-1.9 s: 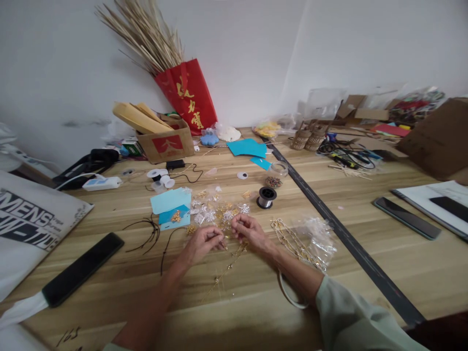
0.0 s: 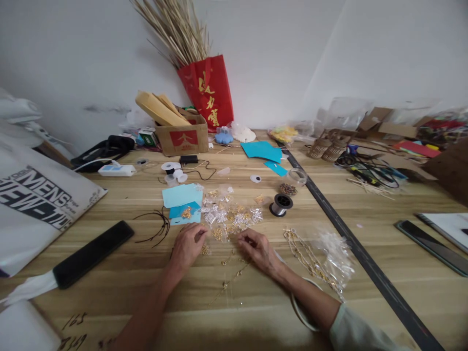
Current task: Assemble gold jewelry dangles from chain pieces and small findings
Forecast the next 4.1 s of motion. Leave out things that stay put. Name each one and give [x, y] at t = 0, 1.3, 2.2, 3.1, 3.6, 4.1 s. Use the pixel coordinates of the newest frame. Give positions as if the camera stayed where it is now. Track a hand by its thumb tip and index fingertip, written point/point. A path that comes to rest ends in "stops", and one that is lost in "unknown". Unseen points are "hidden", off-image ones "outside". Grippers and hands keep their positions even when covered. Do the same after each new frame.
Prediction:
left hand: [205, 232]/[208, 236] [213, 238]/[216, 241] [229, 235]/[229, 239] [227, 229]/[225, 232] [232, 248]/[227, 246] [235, 251]/[234, 250]

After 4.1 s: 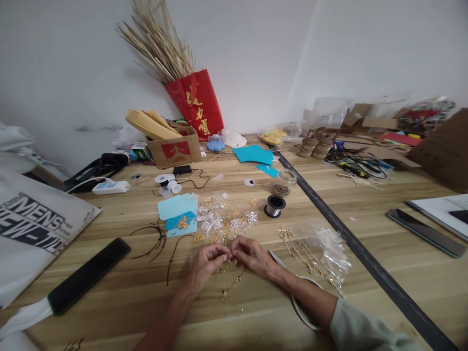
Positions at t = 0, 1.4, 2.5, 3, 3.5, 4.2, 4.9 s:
left hand: [231, 257]/[230, 256] [226, 256]/[225, 253] [224, 252]/[226, 244] [225, 253]/[227, 243] [228, 253]/[229, 244] [230, 261]/[228, 251] [224, 257]/[223, 258]

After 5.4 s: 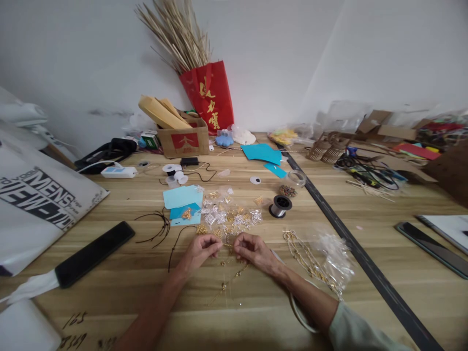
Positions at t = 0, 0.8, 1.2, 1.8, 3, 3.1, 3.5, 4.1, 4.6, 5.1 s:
thin strand with gold beads: [238, 273] [238, 273] [238, 272] [238, 271] [243, 266] stops
left hand: [224, 246]/[220, 249] [225, 246]/[221, 249] [218, 239]/[214, 241] [218, 238]/[213, 240] [230, 233]/[225, 236] [232, 233]/[228, 234] [225, 225]/[231, 229] [227, 227]/[228, 234] stops
right hand: [234, 249]/[237, 251] [232, 251]/[235, 253] [238, 241]/[240, 244] [248, 231]/[248, 235] [251, 225]/[252, 229] stops

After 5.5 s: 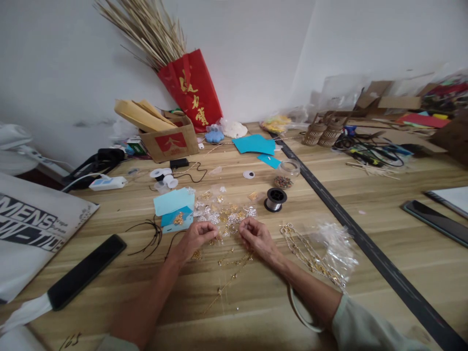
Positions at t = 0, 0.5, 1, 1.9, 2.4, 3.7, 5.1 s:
left hand: [220, 232]/[219, 236] [230, 237]/[229, 238] [221, 235]/[226, 235] [230, 242]/[232, 246] [221, 231]/[221, 231] [214, 239]/[214, 234] [216, 251]/[213, 245]
right hand: [238, 228]/[242, 232] [231, 237]/[233, 239] [238, 225]/[242, 229] [239, 227]/[242, 229] [238, 227]/[242, 230] [237, 230]/[241, 233] [235, 233]/[239, 236]

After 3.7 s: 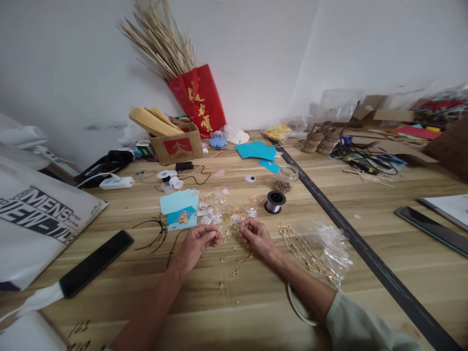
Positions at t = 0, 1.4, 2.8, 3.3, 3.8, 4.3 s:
left hand: [218, 234]/[218, 231] [219, 246]/[216, 241] [207, 266]/[210, 264] [207, 258]/[209, 261] [209, 256]/[210, 262] [224, 239]/[225, 240]
right hand: [239, 227]/[242, 231] [237, 230]/[240, 233] [238, 232]/[240, 234] [238, 232]/[240, 235] [237, 233]/[240, 235] [235, 237]/[237, 240]

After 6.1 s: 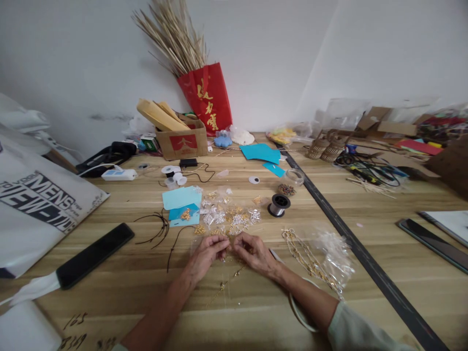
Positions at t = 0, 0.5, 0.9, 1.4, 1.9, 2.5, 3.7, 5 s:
left hand: [231, 243]/[230, 245] [233, 245]/[232, 247] [234, 247]/[231, 247] [231, 243]/[228, 249] [223, 244]/[222, 249] [219, 242]/[220, 248] [218, 250]/[217, 258] [212, 253]/[210, 261]
right hand: [235, 247]/[236, 252] [234, 247]/[235, 251] [234, 247]/[236, 253] [232, 251]/[232, 253] [233, 252]/[231, 255] [230, 256]/[228, 260] [253, 241]/[252, 247] [247, 235]/[247, 238]

